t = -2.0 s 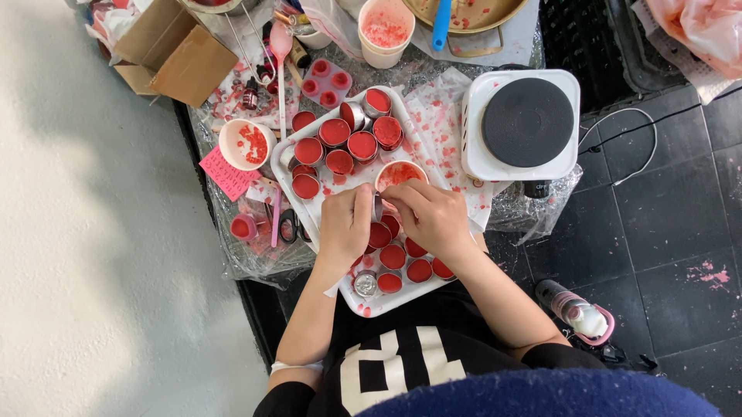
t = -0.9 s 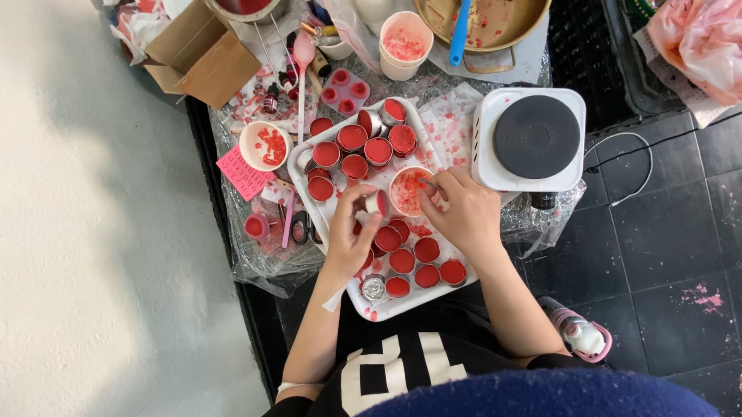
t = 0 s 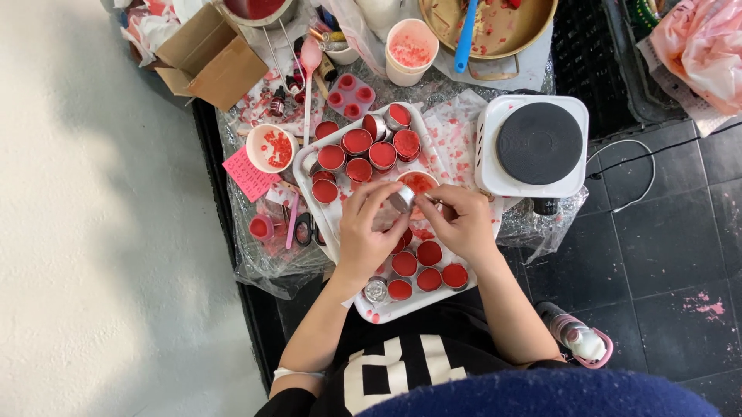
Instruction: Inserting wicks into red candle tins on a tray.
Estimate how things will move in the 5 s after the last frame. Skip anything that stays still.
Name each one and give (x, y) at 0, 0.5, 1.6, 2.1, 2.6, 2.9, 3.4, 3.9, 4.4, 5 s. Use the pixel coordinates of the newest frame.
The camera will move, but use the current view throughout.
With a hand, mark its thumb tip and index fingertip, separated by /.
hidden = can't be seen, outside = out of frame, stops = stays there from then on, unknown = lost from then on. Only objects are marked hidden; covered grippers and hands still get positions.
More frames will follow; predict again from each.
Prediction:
red candle tin: (401, 199) (381, 230) hidden (374, 222) stops
red candle tin: (325, 191) (325, 191) (382, 206) (398, 193) (398, 200) stops
small thin metal tool: (431, 200) (430, 189) (425, 179) (418, 202) (411, 208) (407, 210) (407, 210) (405, 212) (404, 214) hidden
left hand: (406, 214)/(397, 186) (384, 245)/(366, 215) (385, 224)/(377, 189) (402, 209)/(394, 179) (405, 213)/(398, 186) (401, 213)/(393, 186) (402, 215)/(397, 191) (399, 214)/(393, 187) (399, 218)/(394, 193) (403, 218)/(377, 174)
right hand: (421, 202)/(423, 199) (426, 193)/(428, 179) (431, 187)/(436, 169) (426, 204)/(426, 199) (418, 210)/(413, 201) (415, 214)/(410, 208) (416, 213)/(410, 209) (414, 215)/(412, 201) (411, 218)/(410, 213) (421, 207)/(408, 193)

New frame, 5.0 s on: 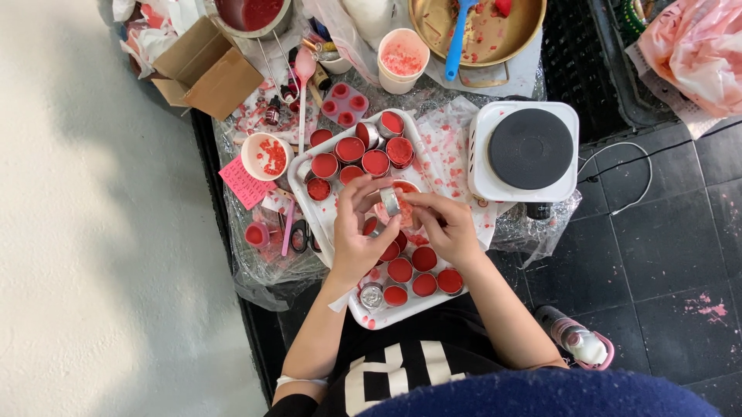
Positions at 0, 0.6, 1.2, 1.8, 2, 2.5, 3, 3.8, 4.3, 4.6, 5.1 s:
left hand: (399, 219)/(372, 176) (395, 217)/(383, 185) (379, 215)/(389, 195) (389, 217)/(395, 197) (391, 219)/(397, 197) (389, 217)/(395, 198) (383, 215)/(377, 203) (375, 209)/(377, 181) (391, 221)/(381, 194) (391, 224)/(374, 203) (399, 229)/(387, 211)
right hand: (417, 208)/(403, 195) (408, 211)/(414, 207) (411, 206)/(408, 198) (413, 203)/(407, 194) (412, 203)/(411, 197) (413, 205)/(411, 198) (406, 204)/(406, 192) (407, 203)/(409, 197) (426, 195)/(421, 182) (410, 207)/(408, 199) (416, 201)/(413, 193)

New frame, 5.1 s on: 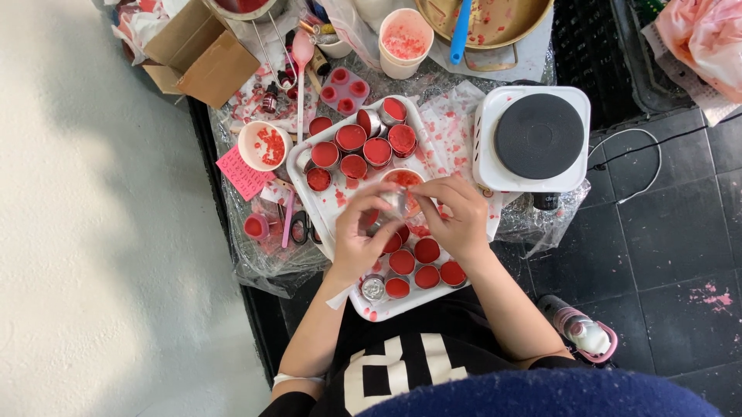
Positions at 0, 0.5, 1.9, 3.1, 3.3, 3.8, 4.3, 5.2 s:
red candle tin: (393, 203) (392, 200) (381, 202) (334, 225) stops
red candle tin: (325, 154) (325, 154) (325, 154) (325, 154) (325, 154) (333, 175) (380, 198) (392, 194)
left hand: (401, 224)/(388, 206) (396, 220)/(380, 200) (387, 215)/(387, 209) (354, 237)/(331, 211) (336, 204)/(321, 190) (346, 193)/(330, 160) (384, 211)/(383, 187) (386, 204)/(397, 194)
right hand: (419, 195)/(416, 188) (418, 200)/(419, 194) (410, 201)/(416, 196) (406, 210)/(401, 198) (397, 215)/(413, 208) (419, 194)/(411, 185) (410, 206)/(410, 198) (413, 205)/(408, 199)

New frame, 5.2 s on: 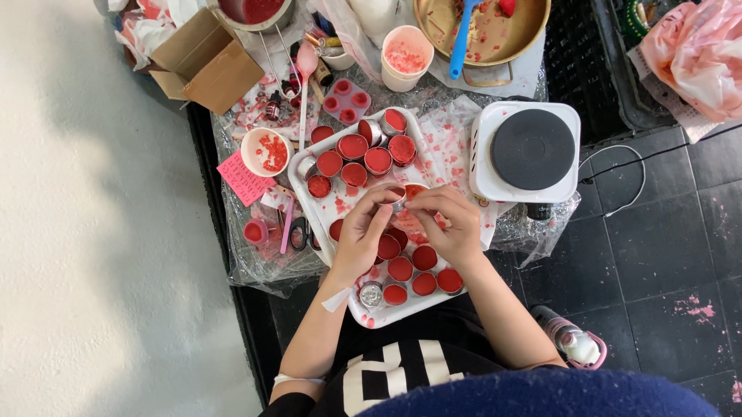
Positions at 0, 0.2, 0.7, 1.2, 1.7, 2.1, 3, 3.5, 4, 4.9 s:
left hand: (388, 208)/(398, 199) (389, 211)/(398, 202) (388, 218)/(396, 207) (388, 217)/(397, 208) (365, 201)/(388, 192) (368, 200)/(389, 187) (402, 222)/(386, 194) (403, 224)/(395, 194) (401, 223)/(386, 188) (400, 222)/(393, 194)
right hand: (414, 210)/(410, 203) (413, 210)/(408, 205) (412, 213)/(411, 209) (422, 206)/(423, 201) (415, 203)/(424, 197) (412, 206)/(413, 196) (419, 213)/(418, 207) (415, 210)/(419, 204) (411, 217)/(417, 214) (410, 220)/(411, 212)

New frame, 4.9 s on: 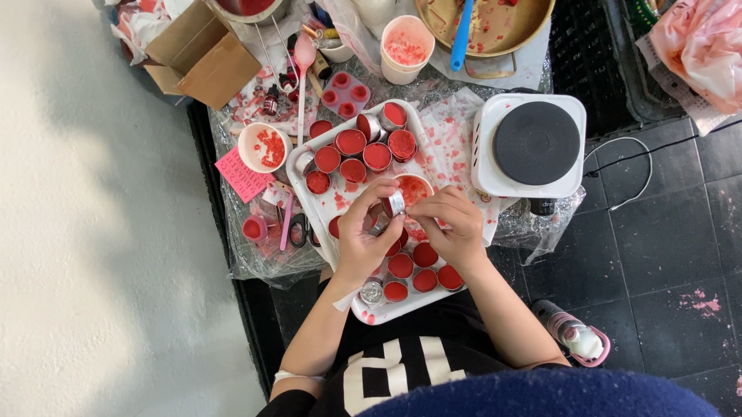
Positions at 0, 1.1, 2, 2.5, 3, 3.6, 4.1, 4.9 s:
left hand: (401, 217)/(393, 189) (404, 221)/(398, 202) (394, 213)/(376, 173) (396, 218)/(376, 178) (397, 222)/(393, 204) (392, 214)/(395, 203) (396, 215)/(395, 207) (398, 216)/(390, 219)
right hand: (411, 215)/(411, 207) (414, 217)/(411, 210) (407, 203)/(413, 198) (412, 201)/(414, 187) (410, 209)/(413, 191) (414, 206)/(414, 200) (404, 215)/(407, 208) (412, 215)/(408, 209)

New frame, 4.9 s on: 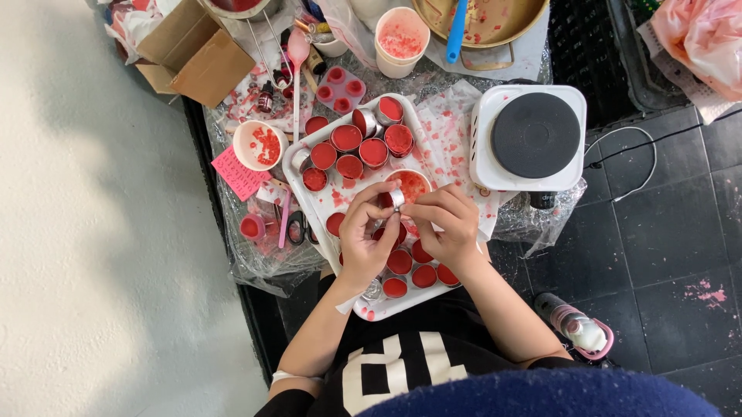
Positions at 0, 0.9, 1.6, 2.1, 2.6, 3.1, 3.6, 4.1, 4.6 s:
red candle tin: (393, 199) (397, 207) (392, 203) (379, 195) (376, 193) (356, 206) (370, 210) (383, 212) (386, 199)
left hand: (397, 214)/(388, 217) (401, 223)/(398, 213) (402, 214)/(396, 196) (394, 212)/(404, 195) (394, 212)/(397, 201) (335, 201)/(350, 185) (354, 204)/(373, 185) (394, 228)/(383, 201) (398, 213)/(383, 183)
right hand: (411, 213)/(406, 207) (417, 215)/(413, 207) (427, 194)/(419, 181) (412, 201)/(417, 194) (412, 209)/(408, 197) (410, 201)/(423, 200) (408, 200)/(406, 193) (415, 209)/(412, 185) (432, 203)/(430, 196)

